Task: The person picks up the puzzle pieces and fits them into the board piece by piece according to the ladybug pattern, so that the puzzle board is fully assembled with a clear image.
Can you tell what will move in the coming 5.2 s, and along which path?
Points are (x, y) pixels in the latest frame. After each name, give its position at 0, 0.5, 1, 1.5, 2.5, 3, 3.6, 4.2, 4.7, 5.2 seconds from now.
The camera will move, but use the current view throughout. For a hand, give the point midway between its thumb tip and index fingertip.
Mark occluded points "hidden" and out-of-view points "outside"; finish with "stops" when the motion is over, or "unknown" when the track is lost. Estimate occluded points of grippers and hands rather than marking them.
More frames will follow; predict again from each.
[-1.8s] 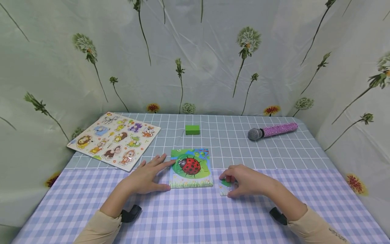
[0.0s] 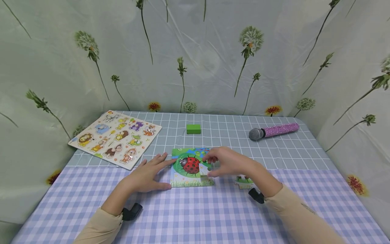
green and white jigsaw piece: (205, 168) (197, 167) (190, 169) (184, 171) (180, 176) stops
right hand: (204, 170) (195, 170) (187, 171) (181, 174) (177, 179) (177, 180) (178, 180) (176, 180) (193, 178) (217, 171)

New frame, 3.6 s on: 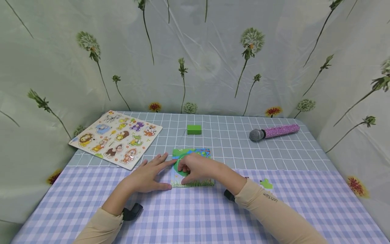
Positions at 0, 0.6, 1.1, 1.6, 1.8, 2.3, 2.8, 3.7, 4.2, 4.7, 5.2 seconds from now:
jigsaw piece with ladybug legs: (244, 183) (244, 183) (244, 183) (244, 183) (244, 183) (244, 183) (245, 182) (245, 182) (244, 181) (243, 181) (235, 174)
right hand: (178, 180) (176, 180) (194, 178) (217, 172) (225, 170) (238, 174) (241, 182) (242, 185) (241, 185) (240, 185) (233, 178)

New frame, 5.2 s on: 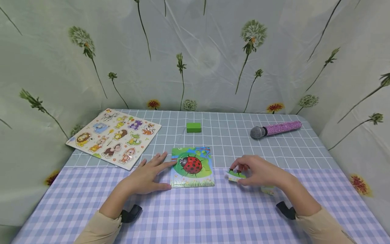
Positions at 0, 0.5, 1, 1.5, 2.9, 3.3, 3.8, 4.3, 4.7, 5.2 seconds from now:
jigsaw piece with ladybug legs: (236, 176) (226, 171) (221, 170) (215, 170) (194, 177) (192, 178) stops
right hand: (233, 178) (224, 173) (218, 172) (212, 172) (194, 180) (191, 181) stops

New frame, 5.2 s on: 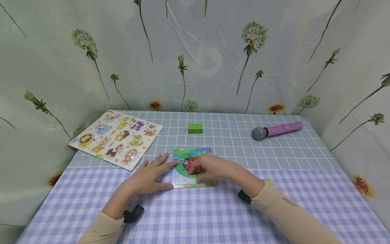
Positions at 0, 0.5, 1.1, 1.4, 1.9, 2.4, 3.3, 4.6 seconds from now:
light green jigsaw piece: (271, 182) (271, 182) (271, 182) (271, 182) (271, 182) (273, 187) (269, 186) (236, 175)
left hand: (175, 174) (175, 174) (175, 174) (174, 174) (179, 181) stops
right hand: (192, 181) (199, 179) (230, 176) (245, 179) (262, 188) (266, 190) (263, 191) (232, 177)

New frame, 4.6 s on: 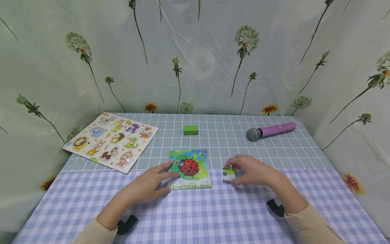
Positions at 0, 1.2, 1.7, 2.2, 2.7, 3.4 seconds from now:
light green jigsaw piece: (229, 175) (207, 175) (203, 177) (201, 178) (201, 179) hidden
right hand: (227, 177) (206, 178) (203, 182) stops

